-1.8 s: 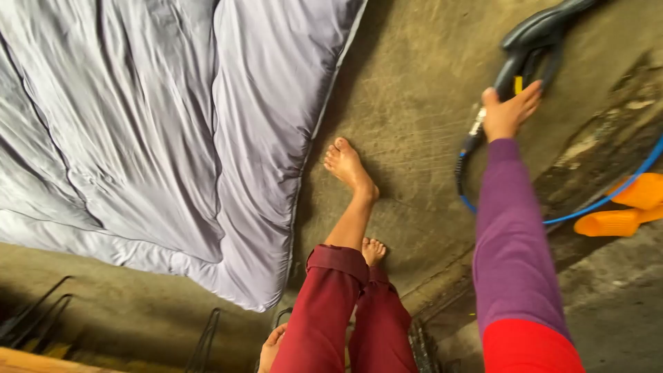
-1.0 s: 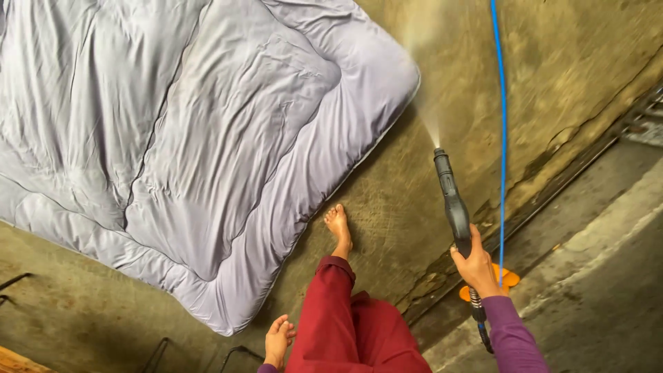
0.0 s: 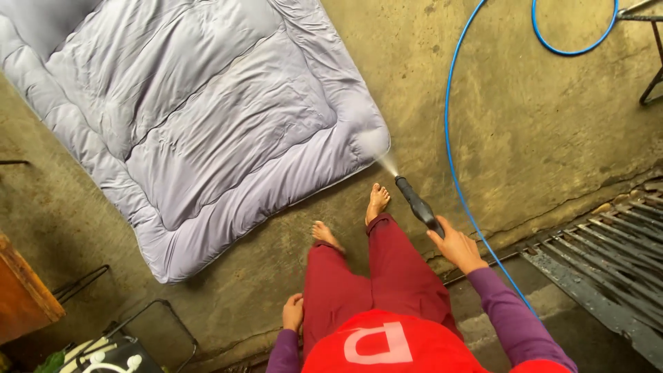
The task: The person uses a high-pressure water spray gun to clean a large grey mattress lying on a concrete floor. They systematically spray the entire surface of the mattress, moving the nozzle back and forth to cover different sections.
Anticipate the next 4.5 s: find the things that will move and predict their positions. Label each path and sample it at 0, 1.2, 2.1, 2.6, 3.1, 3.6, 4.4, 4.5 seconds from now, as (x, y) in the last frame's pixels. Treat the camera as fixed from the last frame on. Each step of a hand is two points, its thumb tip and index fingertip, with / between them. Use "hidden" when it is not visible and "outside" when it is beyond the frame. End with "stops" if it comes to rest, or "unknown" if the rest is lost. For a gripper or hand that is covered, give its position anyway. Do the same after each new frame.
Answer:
black spray gun with blue hose: (420, 207) (420, 189) (413, 177) (419, 167) (422, 170) (419, 168) (405, 172) (402, 175)
left hand: (302, 297)/(303, 293) (315, 324)/(312, 316) (422, 301)/(414, 298) (452, 247)/(440, 245) (453, 253)/(442, 250) (447, 255)/(436, 253) stops
right hand: (428, 232)/(436, 217) (430, 203)/(437, 188) (428, 181)/(420, 167) (436, 175)/(430, 158) (443, 172)/(429, 159) (436, 174)/(428, 158) (420, 175)/(414, 160) (417, 178)/(409, 164)

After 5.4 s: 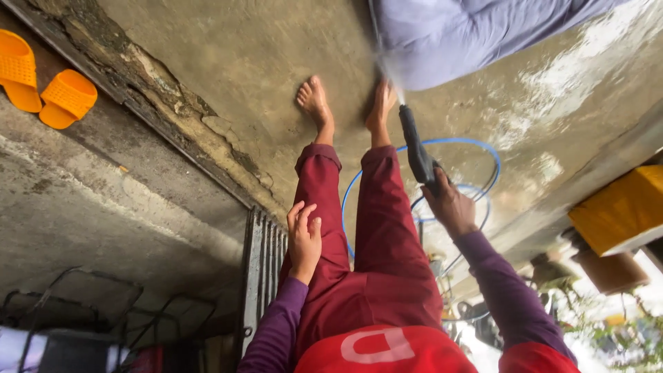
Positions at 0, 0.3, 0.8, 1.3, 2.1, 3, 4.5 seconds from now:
black spray gun with blue hose: (418, 156) (428, 162) (430, 157) (453, 137) (445, 129) (437, 115) (439, 216)
large grey quilted mattress: (466, 29) (466, 29) (466, 29) (466, 29) (466, 29) (466, 29) (437, 77)
left hand: (317, 219)/(315, 208) (319, 216)/(316, 204) (324, 210)/(319, 199) (331, 206)/(326, 195) (329, 213)/(325, 202) (322, 212)/(317, 202) (378, 69)/(371, 69)
right hand: (421, 190)/(434, 172) (429, 198)/(443, 178) (433, 191)/(447, 173) (452, 171)/(470, 153) (442, 164)/(459, 144) (438, 154)/(455, 137) (441, 247)/(453, 231)

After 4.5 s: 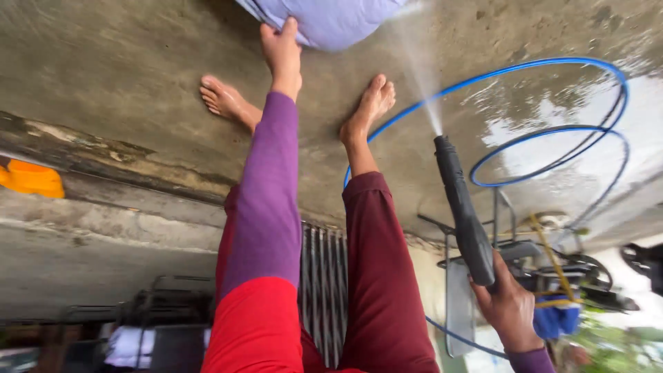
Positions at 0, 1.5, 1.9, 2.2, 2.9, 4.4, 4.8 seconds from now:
black spray gun with blue hose: (468, 226) (518, 186) (506, 189) (527, 173) (517, 135) (17, 75) outside
large grey quilted mattress: (323, 17) outside outside outside outside hidden hidden
left hand: (292, 21)/(286, 27) outside outside outside outside (226, 250)/(227, 235) (265, 246)/(263, 231)
right hand: (472, 280)/(493, 251) (513, 251)/(541, 213) (507, 262)/(536, 217) (532, 260)/(570, 206) (536, 240)/(581, 166) (64, 185)/(102, 94) (0, 205)/(44, 60)

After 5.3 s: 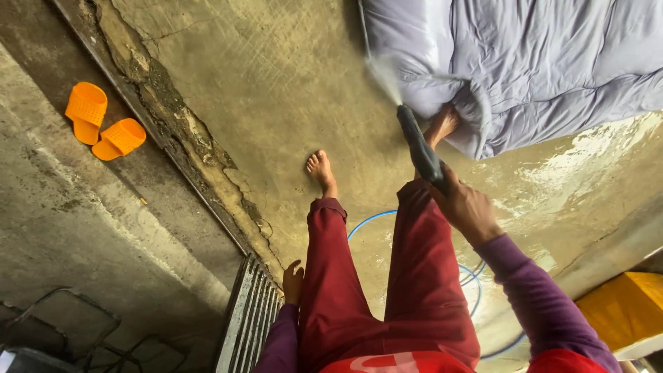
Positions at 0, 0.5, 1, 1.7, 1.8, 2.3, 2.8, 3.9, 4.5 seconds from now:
black spray gun with blue hose: (423, 154) (437, 133) (516, 115) (561, 158) (564, 162) (514, 184) (503, 166) (453, 210) (482, 181)
left hand: (303, 264)/(300, 255) (313, 269)/(310, 263) (329, 256)/(328, 250) (279, 224)/(277, 217) (285, 221)/(283, 216) (293, 219)/(293, 211) (303, 229)/(302, 222) (315, 245)/(314, 240) (316, 244)/(314, 240)
right hand: (428, 188)/(439, 168) (440, 173)/(455, 153) (521, 161)/(535, 137) (558, 187)/(563, 185) (559, 193)/(563, 193) (513, 207)/(518, 206) (507, 205)/(516, 190) (461, 241)/(466, 224) (484, 213)/(491, 203)

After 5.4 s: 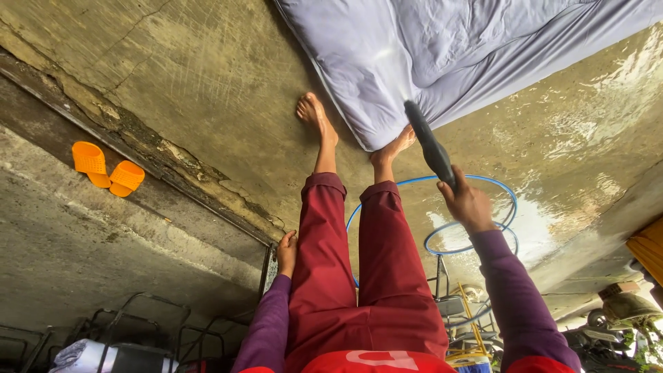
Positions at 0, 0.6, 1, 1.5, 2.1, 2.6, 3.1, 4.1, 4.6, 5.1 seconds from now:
black spray gun with blue hose: (433, 149) (423, 152) (422, 92) (447, 103) (478, 85) (479, 34) (457, 22) (455, 42) outside outside
left hand: (296, 233)/(296, 226) (273, 214)/(274, 207) (273, 209)/(274, 202) (277, 201)/(279, 193) (289, 181)/(289, 175) (343, 164)/(322, 136) (367, 151)/(340, 135) (377, 151)/(348, 133) (381, 151)/(354, 135) (420, 113)/(377, 74)
right hand: (438, 183)/(449, 168) (428, 185)/(440, 167) (428, 136)/(443, 118) (455, 144)/(468, 127) (484, 121)/(496, 105) (496, 73)/(509, 56) (474, 56)/(487, 44) (472, 74)/(482, 64) (479, 35)/(488, 11) (517, 8)/outside

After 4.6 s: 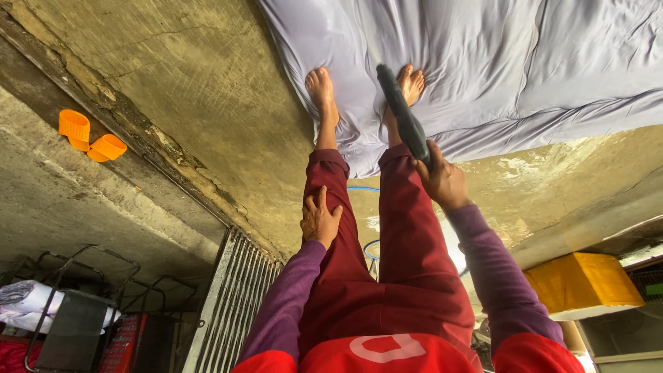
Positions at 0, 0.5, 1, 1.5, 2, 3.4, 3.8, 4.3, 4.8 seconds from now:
black spray gun with blue hose: (408, 124) (430, 120) (421, 112) (382, 53) (396, 95) (365, 35) (348, 71) (353, 150) (306, 134)
left hand: (339, 208)/(323, 189) (365, 207)/(344, 176) (337, 182)/(319, 161) (319, 174)/(305, 152) (312, 169)/(300, 146) (278, 157)/(273, 132) (278, 167)/(274, 142) (226, 201)/(217, 189) (242, 108)/(239, 97)
right hand: (415, 163)/(427, 144) (438, 158)/(449, 139) (432, 147)/(443, 130) (391, 98)/(406, 77) (398, 132)/(415, 116) (369, 94)/(389, 69) (353, 115)/(370, 95) (356, 183)/(370, 165) (314, 176)/(325, 155)

